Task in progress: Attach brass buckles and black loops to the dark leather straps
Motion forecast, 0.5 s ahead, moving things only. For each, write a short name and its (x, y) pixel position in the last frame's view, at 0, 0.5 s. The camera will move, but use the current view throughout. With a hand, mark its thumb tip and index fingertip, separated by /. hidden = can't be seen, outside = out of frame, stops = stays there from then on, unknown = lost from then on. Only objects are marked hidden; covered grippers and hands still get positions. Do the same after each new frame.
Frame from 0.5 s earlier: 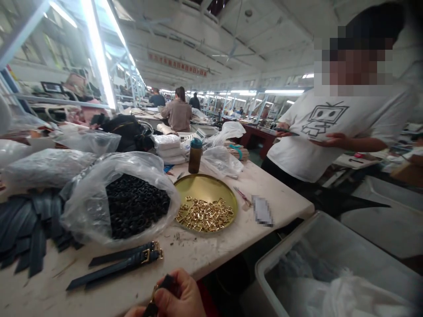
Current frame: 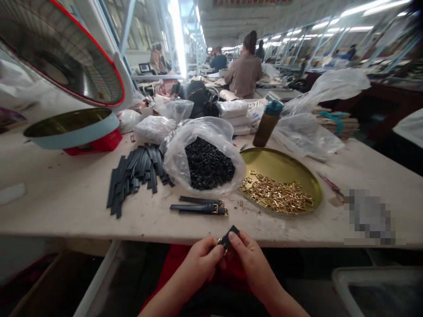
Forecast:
dark leather strap: (229, 238) (223, 228)
brass buckle: (220, 242) (218, 226)
left hand: (227, 244)/(224, 254) (222, 231)/(217, 231)
right hand: (230, 234)/(227, 246) (226, 218)/(226, 233)

